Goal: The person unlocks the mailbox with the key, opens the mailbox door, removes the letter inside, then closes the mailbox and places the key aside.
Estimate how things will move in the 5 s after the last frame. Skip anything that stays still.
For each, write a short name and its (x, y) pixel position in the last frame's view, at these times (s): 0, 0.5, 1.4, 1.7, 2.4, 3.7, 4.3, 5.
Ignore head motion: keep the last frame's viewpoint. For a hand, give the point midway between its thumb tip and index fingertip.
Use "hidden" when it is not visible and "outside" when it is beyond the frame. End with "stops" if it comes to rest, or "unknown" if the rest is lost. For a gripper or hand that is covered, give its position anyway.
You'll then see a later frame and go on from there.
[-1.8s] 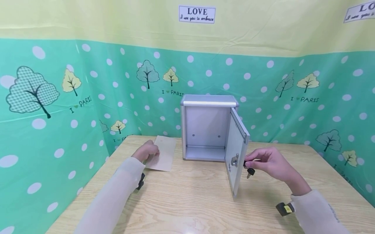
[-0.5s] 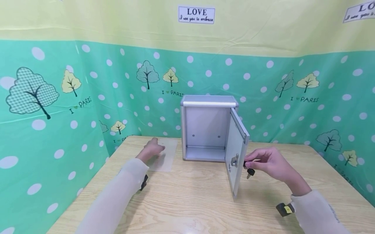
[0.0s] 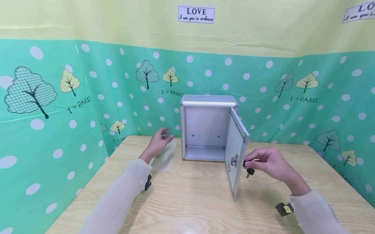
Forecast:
silver mailbox door with red characters: (236, 151) (236, 150) (236, 150) (236, 150) (236, 151) (225, 148) (217, 146) (213, 143)
bunch of black-headed keys: (248, 168) (249, 169) (249, 169) (249, 169) (248, 169) (230, 167) (216, 162) (207, 158)
left hand: (168, 132) (172, 127) (177, 128) stops
right hand: (246, 165) (245, 165) (245, 165) (246, 165) (244, 165) (227, 165) (214, 161) (204, 157)

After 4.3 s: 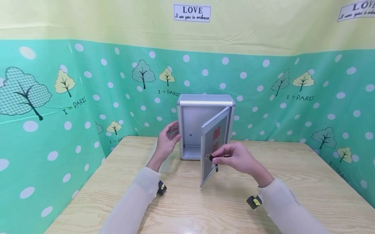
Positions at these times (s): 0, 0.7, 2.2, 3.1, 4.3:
silver mailbox door with red characters: (214, 145) (211, 142) (206, 136) stops
bunch of black-headed keys: (214, 162) (204, 157) (191, 145) (189, 142) (189, 141)
right hand: (211, 161) (202, 157) (188, 143) (186, 139) (185, 138)

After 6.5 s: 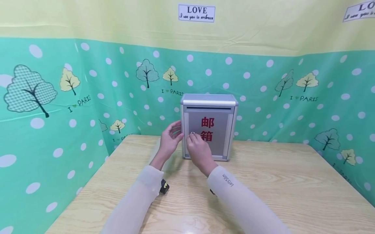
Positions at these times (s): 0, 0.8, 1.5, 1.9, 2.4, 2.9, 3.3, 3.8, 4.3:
bunch of black-headed keys: hidden hidden hidden hidden (193, 139) (196, 147) (195, 157) (195, 164) (194, 167)
right hand: (187, 140) (187, 141) (187, 141) (187, 141) (188, 142) (190, 148) (190, 151) stops

